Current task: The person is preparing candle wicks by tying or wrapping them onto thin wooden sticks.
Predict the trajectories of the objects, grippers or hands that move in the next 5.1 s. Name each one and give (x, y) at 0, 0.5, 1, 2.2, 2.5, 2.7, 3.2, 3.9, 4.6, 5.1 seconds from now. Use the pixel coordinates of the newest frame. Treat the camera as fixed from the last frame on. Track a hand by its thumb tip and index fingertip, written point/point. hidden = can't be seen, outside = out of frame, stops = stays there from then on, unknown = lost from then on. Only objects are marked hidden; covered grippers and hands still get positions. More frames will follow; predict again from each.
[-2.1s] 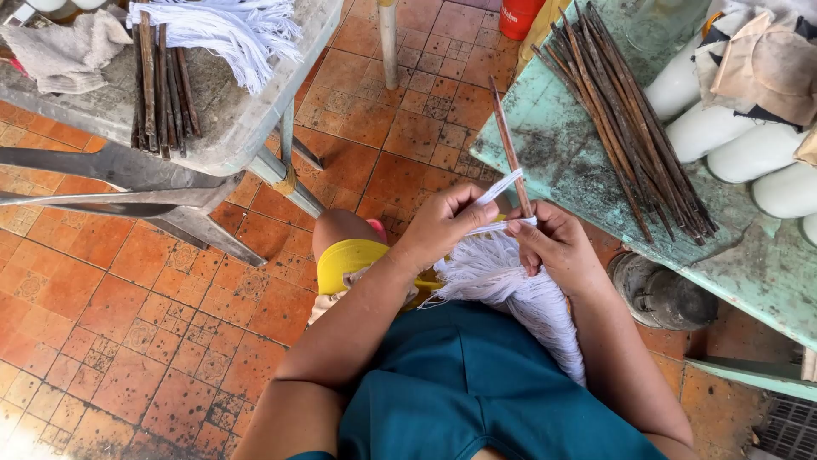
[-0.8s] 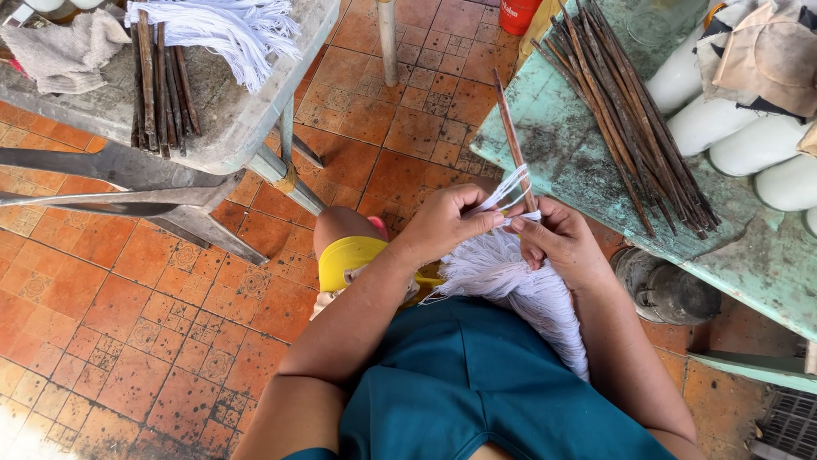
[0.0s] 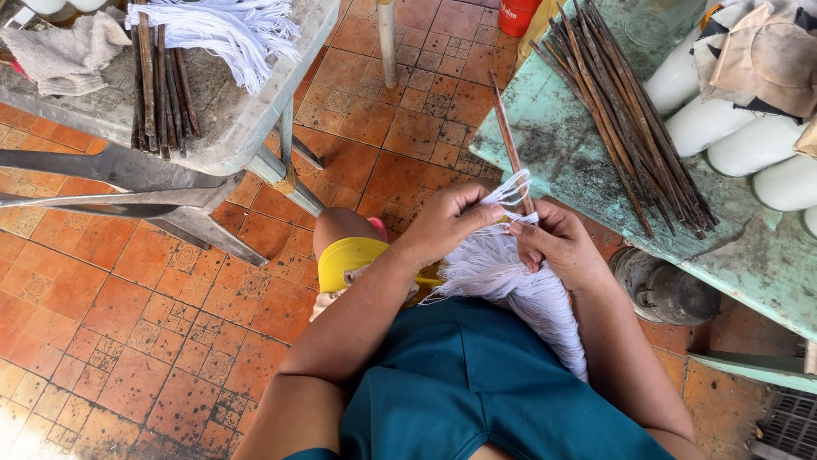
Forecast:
small bunch of white wicks: (507, 189) (492, 166) (499, 183) (503, 190) (503, 191) (504, 189) (505, 195) (491, 174) (518, 211) (517, 211)
left hand: (502, 206)/(496, 217) (490, 171)/(488, 175) (503, 207)/(501, 212) (499, 217)/(495, 222) (502, 221)/(499, 222) (498, 210)/(497, 217) (503, 222)/(496, 227) (489, 179)/(496, 192) (516, 258)/(507, 256) (513, 248)/(510, 248)
right hand: (512, 227)/(511, 225) (507, 228)/(508, 228) (519, 210)/(512, 223) (512, 230)/(510, 223) (503, 231)/(506, 226) (505, 236)/(509, 229) (509, 239)/(513, 228) (524, 244)/(508, 238) (541, 236)/(531, 234) (523, 261)/(521, 232)

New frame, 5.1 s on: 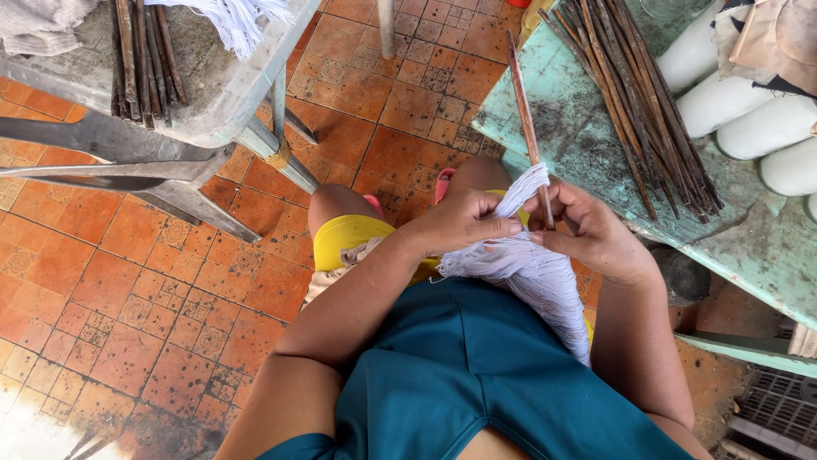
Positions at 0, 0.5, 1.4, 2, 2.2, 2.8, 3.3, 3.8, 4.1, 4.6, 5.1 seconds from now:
pointed reddish wooden rod: (537, 171) (533, 168) (549, 168) (576, 145) (574, 144) (566, 146) (553, 154) (535, 155) (514, 175) (516, 179) (535, 167)
large bundle of white wicks: (529, 273) (526, 268) (547, 270) (564, 236) (568, 237) (561, 241) (528, 258) (520, 263) (514, 272) stops
small bunch of white wicks: (522, 190) (512, 161) (549, 171) (576, 155) (573, 159) (568, 162) (550, 171) (533, 176) (508, 192) (510, 195) (528, 191)
thin brown wooden stick: hidden hidden hidden (618, 114) (615, 111) (572, 100) outside (288, 73) (258, 74) (305, 74) (434, 189)
left hand: (516, 229)/(513, 229) (514, 174)/(514, 179) (455, 128)/(453, 123) (612, 110)/(624, 103) (616, 109)/(639, 112) (597, 109)/(587, 108) outside (321, 64)/(297, 68) (349, 62)/(315, 86) (390, 70)/(336, 99) (419, 192)/(435, 181)
right hand: (527, 242)/(526, 212) (522, 244)/(515, 194) (568, 197)/(546, 139) (593, 168)/(567, 131) (595, 175)/(573, 133) (584, 177)/(562, 132) (568, 184)/(541, 148) (555, 184)/(515, 159) (535, 199)/(474, 184) (530, 196)/(475, 189) (643, 175)/(511, 155)

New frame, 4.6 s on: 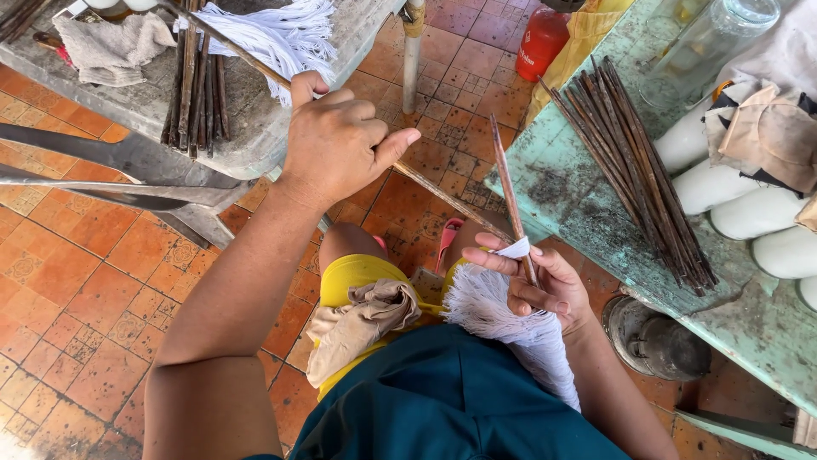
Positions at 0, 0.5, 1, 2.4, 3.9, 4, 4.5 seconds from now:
pointed reddish wooden rod: (521, 235) (539, 227) (537, 220) (551, 208) (542, 234) (544, 234) (560, 230)
large bundle of white wicks: (516, 319) (520, 322) (519, 312) (520, 302) (528, 313) stops
small bunch of white wicks: (514, 249) (532, 247) (528, 240) (258, 36) hidden hidden hidden
thin brown wooden stick: (345, 128) (446, 237) (510, 231) (197, 43) hidden hidden hidden
left hand: (419, 132)/(368, 151) (432, 238)/(448, 230) (390, 249)/(404, 251) (224, 77)/(215, 51) (532, 241)/(532, 252) (528, 245)/(527, 255) (523, 254)/(526, 254)
right hand: (533, 252)/(482, 241) (637, 243)/(518, 213) (555, 228)/(522, 202) (556, 232)/(551, 226) (561, 246)/(548, 227) (558, 251)/(540, 241) (543, 252)/(541, 265)

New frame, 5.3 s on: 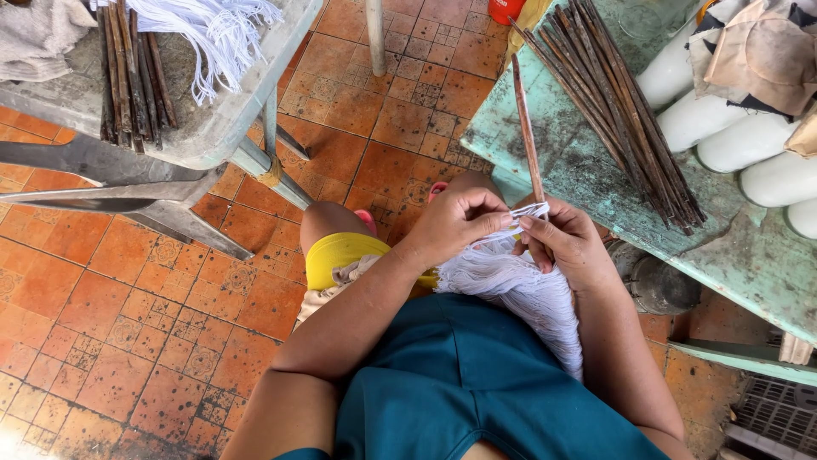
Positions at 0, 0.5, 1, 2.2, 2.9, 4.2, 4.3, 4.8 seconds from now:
left hand: (509, 213)/(509, 210) (509, 213)/(506, 211) (509, 208)/(505, 218) (507, 217)/(505, 216) (503, 214)/(500, 217) (520, 236)/(506, 232) (520, 230)/(505, 225) (505, 202)/(511, 193)
right hand: (520, 219)/(523, 223) (519, 222)/(518, 222) (529, 220)/(519, 218) (522, 226)/(517, 220) (526, 226)/(519, 224) (525, 216)/(521, 226) (533, 207)/(523, 224) (532, 228)/(528, 217)

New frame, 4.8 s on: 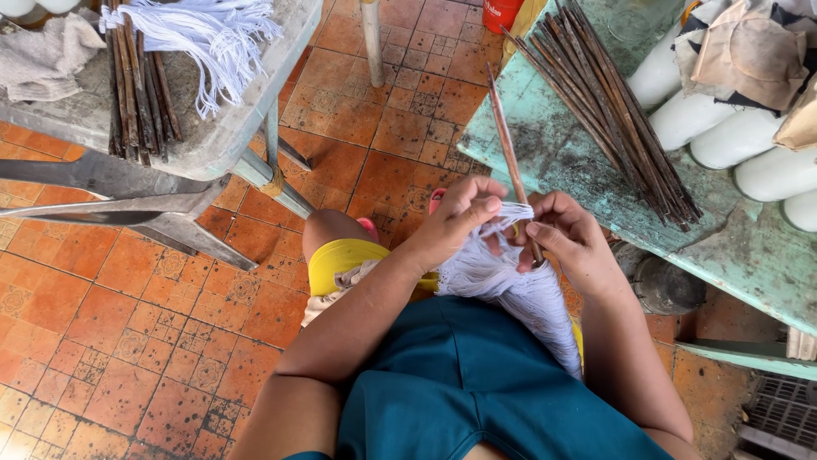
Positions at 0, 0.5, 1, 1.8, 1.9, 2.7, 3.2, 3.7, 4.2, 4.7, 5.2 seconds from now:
pointed reddish wooden rod: (520, 192) (501, 199) (485, 201) (459, 185) (457, 182) (474, 190) (473, 233) (472, 212) (480, 216) (486, 215) (489, 215)
large bundle of white wicks: (516, 281) (508, 275) (494, 279) (491, 258) (479, 251) (480, 263) (476, 289) (475, 290) (480, 284) (485, 286) (487, 286)
left hand: (499, 203)/(506, 195) (504, 201)/(507, 221) (480, 179)/(490, 199) (434, 151)/(453, 167) (438, 153)/(456, 172) (468, 167)/(478, 187) (477, 212)/(479, 230) (479, 197)/(480, 215) (464, 228)/(460, 227) (463, 233)/(467, 226) (462, 227)/(469, 218)
right hand: (527, 228)/(523, 218) (511, 239)/(512, 248) (497, 264)/(490, 251) (547, 306)/(541, 258) (523, 288)/(519, 239) (526, 325)/(513, 234) (507, 349)/(494, 246) (462, 257)/(476, 222) (480, 260)/(486, 259) (485, 243)/(503, 251) (496, 236)/(488, 222)

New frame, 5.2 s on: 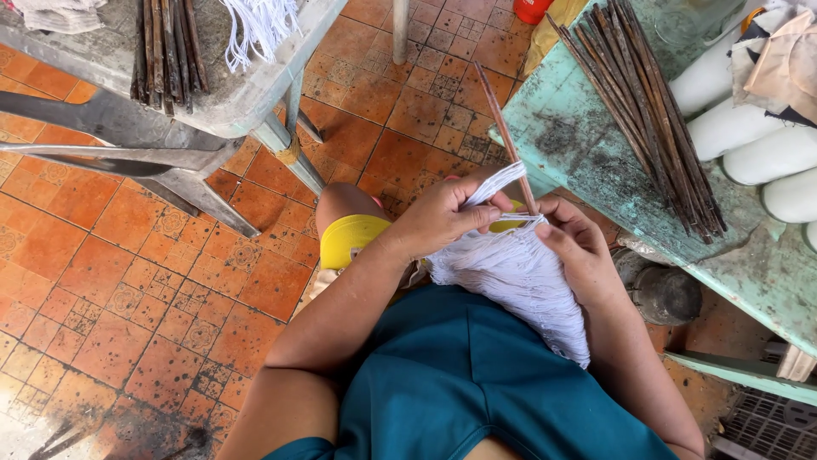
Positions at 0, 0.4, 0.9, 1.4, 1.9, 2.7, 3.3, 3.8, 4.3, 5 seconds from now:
left hand: (502, 211)/(510, 203) (505, 209)/(508, 209) (511, 208)/(502, 224) (517, 215)/(511, 230) (525, 176)/(517, 180) (512, 216)/(511, 213) (514, 226)/(510, 224) (511, 223)/(513, 212) (520, 226)/(516, 216) (515, 219)/(509, 216)
right hand: (536, 224)/(526, 209) (525, 226)/(524, 223) (526, 225)/(525, 226) (525, 227)/(526, 228) (524, 230)/(522, 231) (531, 234)/(523, 223) stops

